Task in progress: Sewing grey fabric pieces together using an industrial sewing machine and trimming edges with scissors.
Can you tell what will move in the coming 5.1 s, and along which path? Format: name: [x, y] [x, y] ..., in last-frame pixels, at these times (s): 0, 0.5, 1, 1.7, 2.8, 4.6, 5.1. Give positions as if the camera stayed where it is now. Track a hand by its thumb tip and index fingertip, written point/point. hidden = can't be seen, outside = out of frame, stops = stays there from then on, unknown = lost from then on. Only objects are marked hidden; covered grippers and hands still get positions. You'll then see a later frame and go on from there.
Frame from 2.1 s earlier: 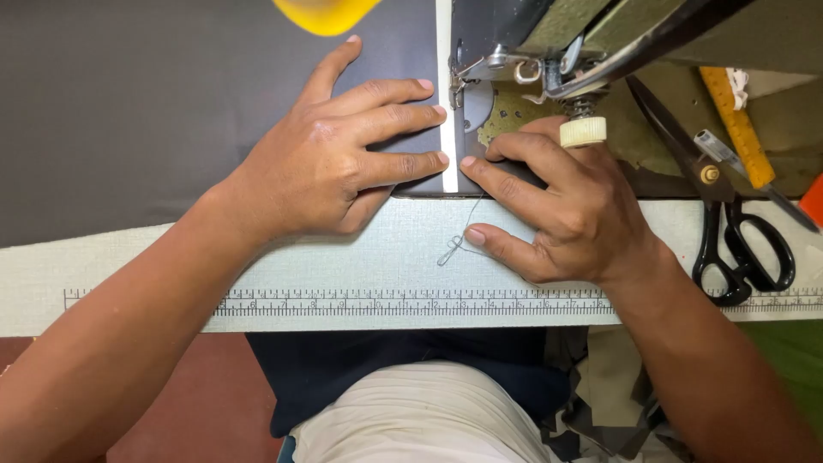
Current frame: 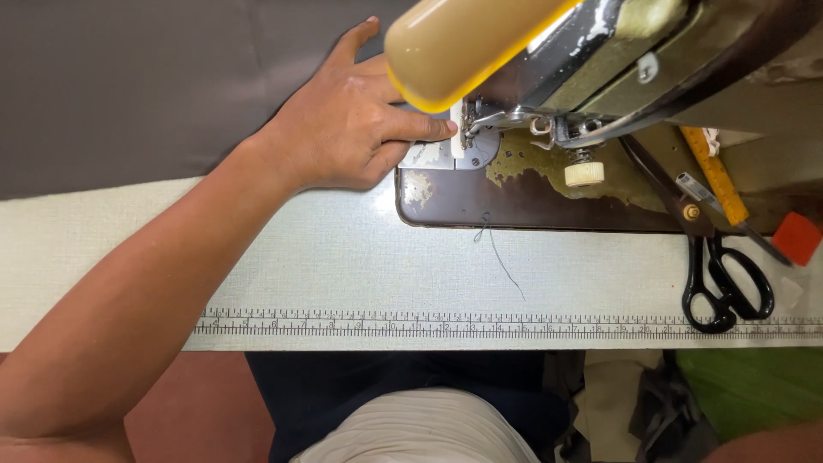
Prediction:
grey fabric piece: [193, 84] [166, 119] [75, 158] [119, 257] [94, 311] [207, 273] [207, 226]
narrow white guide strip: [458, 122] [433, 62] [318, 84] [465, 360] hidden hidden [687, 261]
black-handled tailor scissors: [692, 213] [692, 213] [692, 213] [692, 213] [671, 240] hidden [685, 212]
left hand: [406, 128]/[448, 131] [420, 114]/[455, 66] [293, 83]/[301, 45] [312, 272]/[296, 217] [280, 289]/[229, 214] unknown

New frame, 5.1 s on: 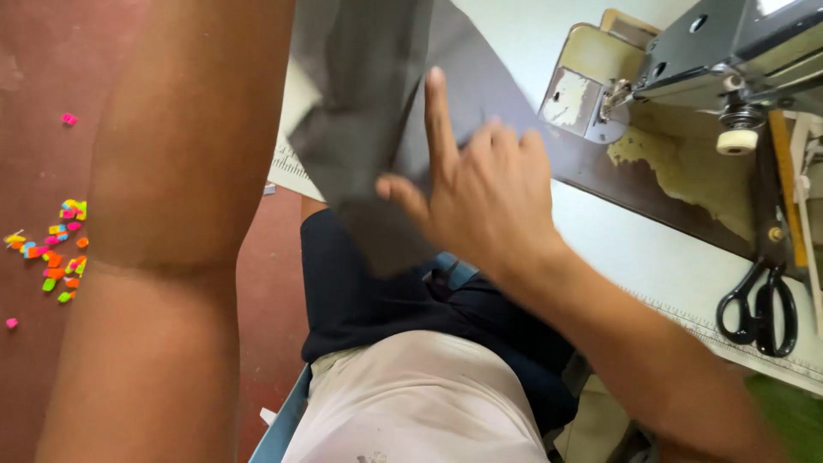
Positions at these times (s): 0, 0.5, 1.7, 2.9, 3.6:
grey fabric piece: [392, 116] [470, 151] [413, 131] [493, 133] [456, 143]
right hand: [378, 181]/[435, 73] [445, 281]/[474, 216] [628, 194]/[644, 158] [560, 282]/[571, 239] [543, 318]/[562, 266]

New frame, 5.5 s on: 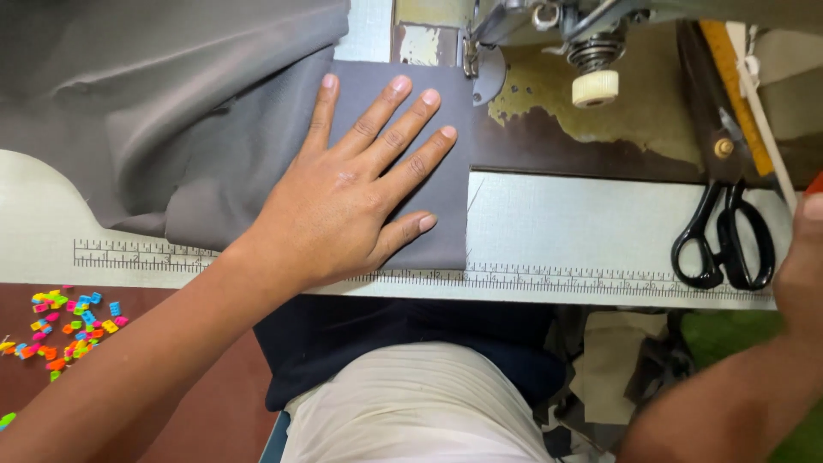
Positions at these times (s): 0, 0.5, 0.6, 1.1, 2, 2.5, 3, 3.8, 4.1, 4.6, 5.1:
grey fabric piece: [251, 135] [253, 130] [255, 126] [272, 134] [272, 118] [246, 93] [230, 60] [230, 66] [233, 60] [208, 36] [228, 36]
left hand: [432, 219]/[451, 132] [434, 217]/[454, 130] [436, 215]/[456, 128] [444, 204]/[461, 122] [454, 184]/[457, 111] [451, 125]/[435, 84] [452, 81]/[445, 38] [459, 129]/[431, 58] [460, 129]/[431, 56] [457, 104]/[438, 33] [456, 107]/[433, 54]

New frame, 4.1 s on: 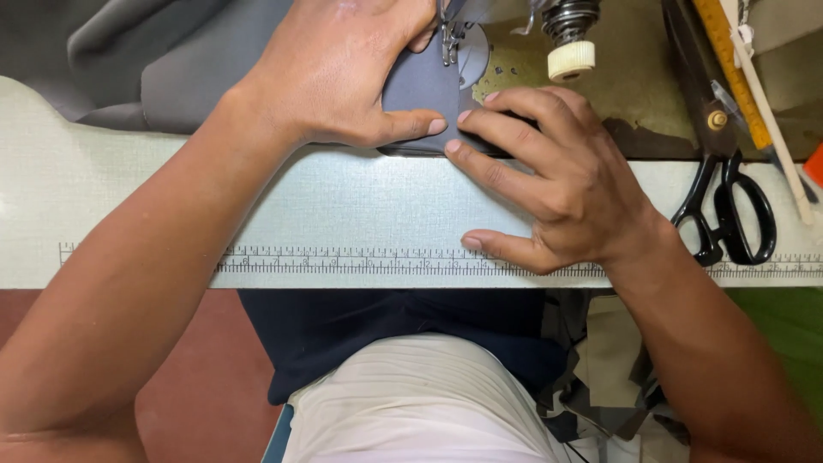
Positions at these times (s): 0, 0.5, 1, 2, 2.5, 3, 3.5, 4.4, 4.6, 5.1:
grey fabric piece: [193, 62] [166, 39] [187, 37] [165, 3] [203, 30] [104, 170] [128, 234] [140, 238] [172, 215] [229, 218]
black-handled tailor scissors: [716, 122] [716, 122] [716, 122] [716, 122] [716, 122] [716, 122] [662, 197] [369, 290] [540, 222] [648, 165]
left hand: [438, 122]/[403, 47] [434, 96]/[409, 23] [432, 99]/[404, 46] [419, 46]/outside [425, 41]/outside [255, 82]/[196, 79] [285, 177]/[176, 122] [300, 197]/[202, 135] [330, 344]/[360, 261] [287, 279]/[222, 221]
right hand: [466, 245]/[453, 146] [452, 222]/[451, 123] [449, 207]/[457, 111] unknown

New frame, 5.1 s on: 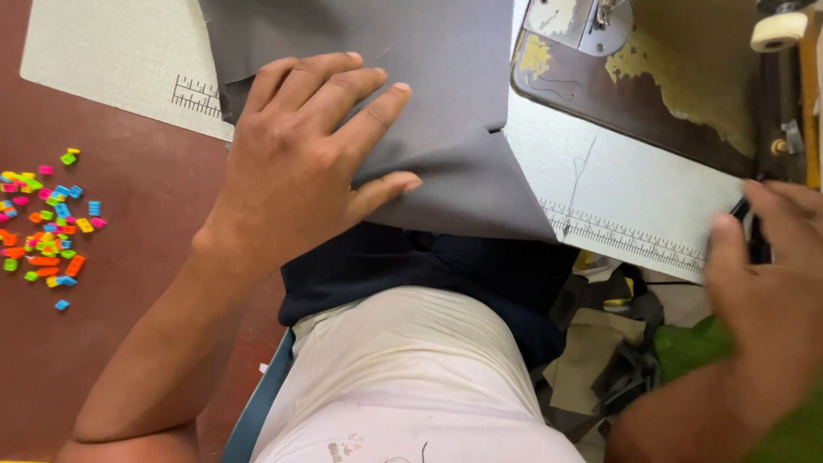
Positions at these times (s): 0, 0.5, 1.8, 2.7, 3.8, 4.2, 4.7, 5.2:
grey fabric piece: [399, 96] [397, 88] [459, 170] [427, 173] [423, 184] [416, 176] [220, 204] [369, 61]
black-handled tailor scissors: [769, 161] [786, 148] stops
left hand: [418, 177]/[399, 96] [396, 349]/[440, 227] [461, 171]/[448, 150] [457, 279]/[432, 274] [437, 278]/[413, 281] [423, 271]/[402, 265] [221, 163]/[231, 164] [509, 59]/[517, 52]
right hand: [729, 220]/[747, 189] [516, 299]/[472, 293] [531, 334]/[497, 256] [476, 263]/[474, 254] [474, 268]/[470, 253] [481, 258]/[475, 248] [318, 401]/[323, 415] [505, 269]/[488, 266]

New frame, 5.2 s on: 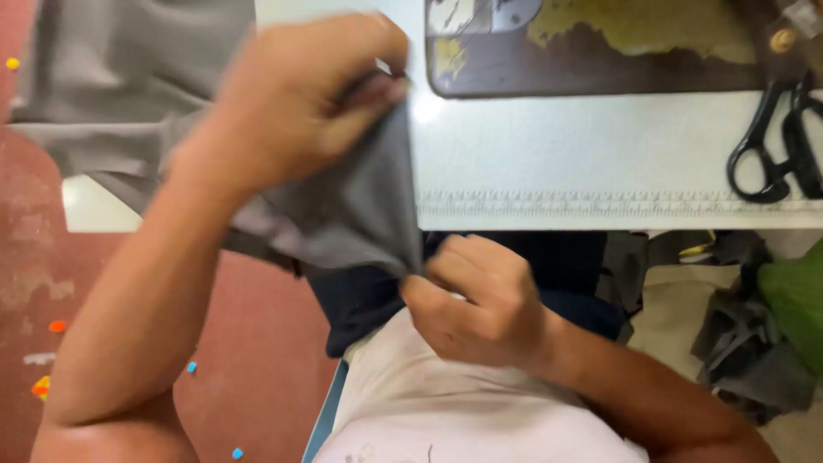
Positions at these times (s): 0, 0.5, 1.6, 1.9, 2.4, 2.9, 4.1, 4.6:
grey fabric piece: [219, 154] [254, 84] [233, 87] [251, 101] [261, 108] [265, 70] [243, 20] [247, 27]
left hand: [377, 83]/[378, 76] [469, 67]/[455, 69] [494, 63]/[484, 65] [502, 52]/[490, 41] [497, 97]/[485, 77] [487, 54]/[495, 3] [476, 58]/[500, 16] [476, 60]/[505, 14]
right hand: [418, 291]/[412, 288] [471, 129]/[482, 126] [489, 115]/[488, 136] [491, 111]/[505, 87] [500, 128]/[504, 92] [497, 67]/[505, 19] unknown

